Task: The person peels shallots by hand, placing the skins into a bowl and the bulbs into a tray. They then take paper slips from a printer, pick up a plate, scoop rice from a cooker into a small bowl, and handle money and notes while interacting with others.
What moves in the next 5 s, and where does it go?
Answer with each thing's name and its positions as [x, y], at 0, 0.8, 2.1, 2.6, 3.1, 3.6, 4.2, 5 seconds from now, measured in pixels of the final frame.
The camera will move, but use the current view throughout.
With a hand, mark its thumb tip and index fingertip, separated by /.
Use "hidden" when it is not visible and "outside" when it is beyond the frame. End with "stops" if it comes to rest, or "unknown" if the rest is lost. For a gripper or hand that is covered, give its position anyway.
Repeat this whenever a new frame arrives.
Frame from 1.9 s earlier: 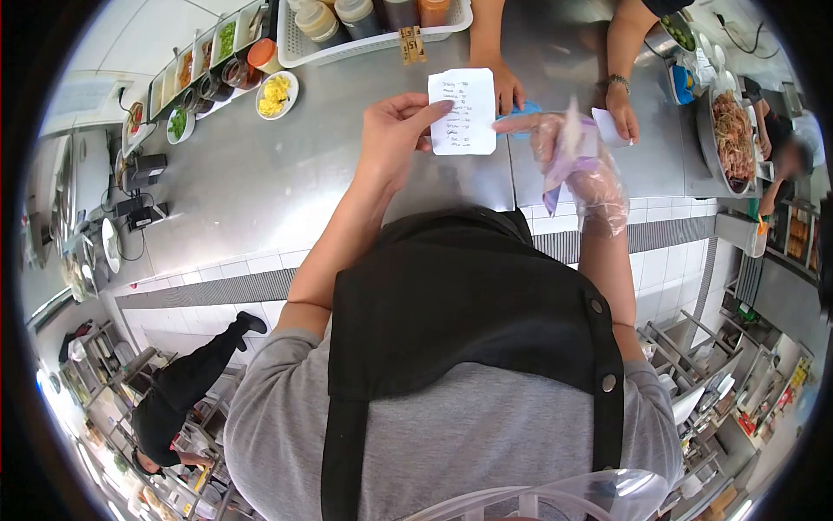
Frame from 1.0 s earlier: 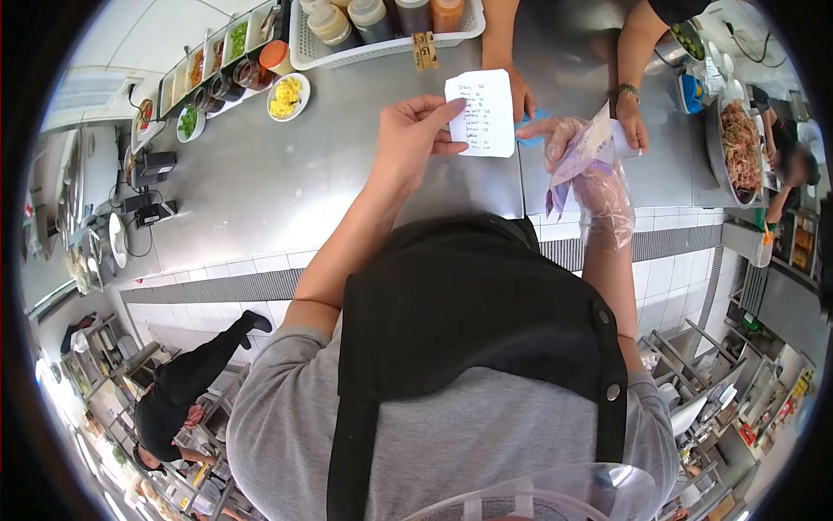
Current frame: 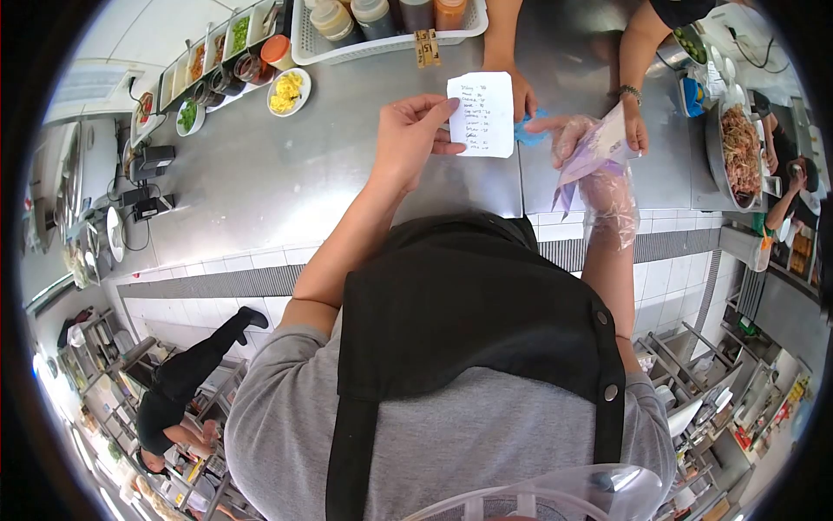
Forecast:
white handwritten paper slip: [480, 115] [482, 113] [478, 108] [477, 106] [469, 110] [435, 111] stops
purple banknotes: [592, 156] [583, 162] [567, 166] [567, 169] [562, 171] [564, 173] [496, 131] [494, 158]
left hand: [454, 99]/[459, 103] [453, 97]/[459, 101] [453, 96]/[456, 99] [449, 95]/[453, 98] [444, 93]/[448, 97] [436, 85]/[442, 85] [482, 127]/[478, 121] [470, 130]/[477, 123]
right hand: [573, 144]/[568, 154] [578, 159]/[567, 152] [544, 168]/[550, 162] [540, 172]/[550, 167] [538, 170]/[544, 165] [542, 164]/[536, 156] [512, 132]/[502, 120] [520, 139]/[509, 128]

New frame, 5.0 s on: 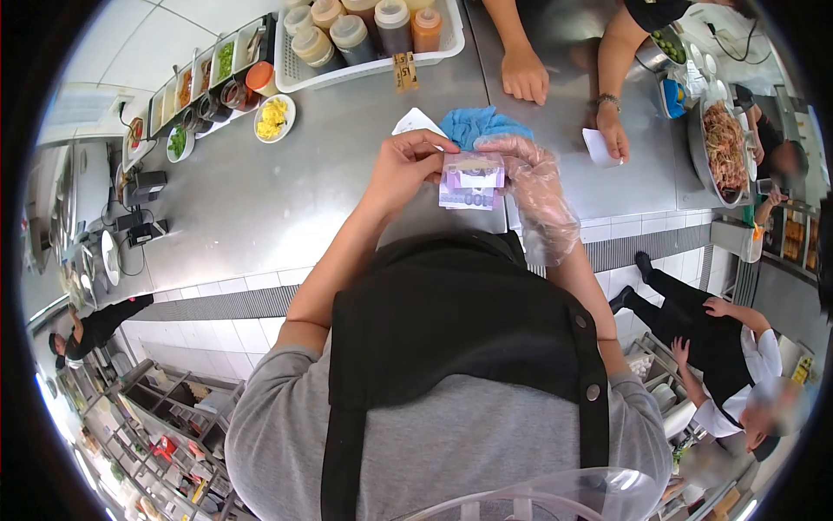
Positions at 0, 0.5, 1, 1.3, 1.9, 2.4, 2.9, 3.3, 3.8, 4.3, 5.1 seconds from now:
white handwritten paper slip: [416, 124] [416, 124] [416, 124] [416, 124] [416, 124] [422, 127] [472, 132] [499, 131] [536, 126] [629, 223] [709, 242]
purple banknotes: [471, 180] [473, 160] [484, 170] [441, 183] [379, 184] [376, 188] [402, 162] [408, 196] [414, 250] [589, 223] [704, 223]
left hand: [447, 153]/[454, 146] [447, 157]/[440, 136] [461, 170]/[456, 151] [428, 176]/[429, 172] [374, 174]/[381, 165] [372, 178]/[379, 169] [405, 149]/[409, 162] [436, 202]/[430, 198] [431, 251]/[428, 252] [600, 196]/[601, 214] [712, 236]/[708, 229]
right hand: [496, 159]/[484, 149] [488, 169]/[481, 154] [487, 177]/[489, 165] [473, 192]/[474, 175] [431, 131]/[430, 103] [429, 127]/[431, 117] [487, 135]/[487, 119] [515, 139]/[516, 123] [555, 132]/[556, 128] [642, 229]/[639, 228] [714, 246]/[713, 243]

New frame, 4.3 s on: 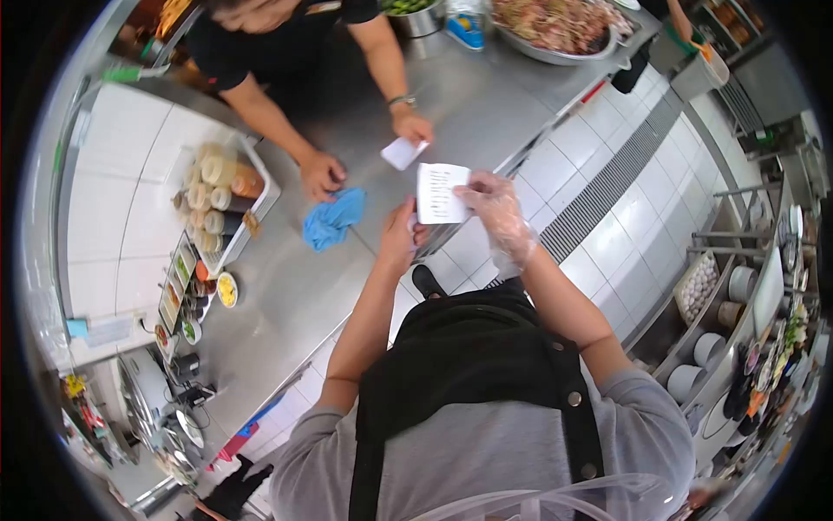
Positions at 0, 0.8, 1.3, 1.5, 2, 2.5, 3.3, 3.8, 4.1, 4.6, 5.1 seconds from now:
white handwritten paper slip: [442, 193] [589, 112] outside outside hidden hidden hidden hidden hidden hidden hidden
purple banknotes: [413, 224] [559, 102] outside outside hidden hidden hidden hidden hidden hidden hidden
left hand: [401, 197]/[421, 206] [586, 103]/[579, 101] outside outside unknown
right hand: [462, 184]/[465, 184] [603, 108]/[601, 105] [622, 31]/[616, 27] [613, 2]/outside outside outside outside outside stops

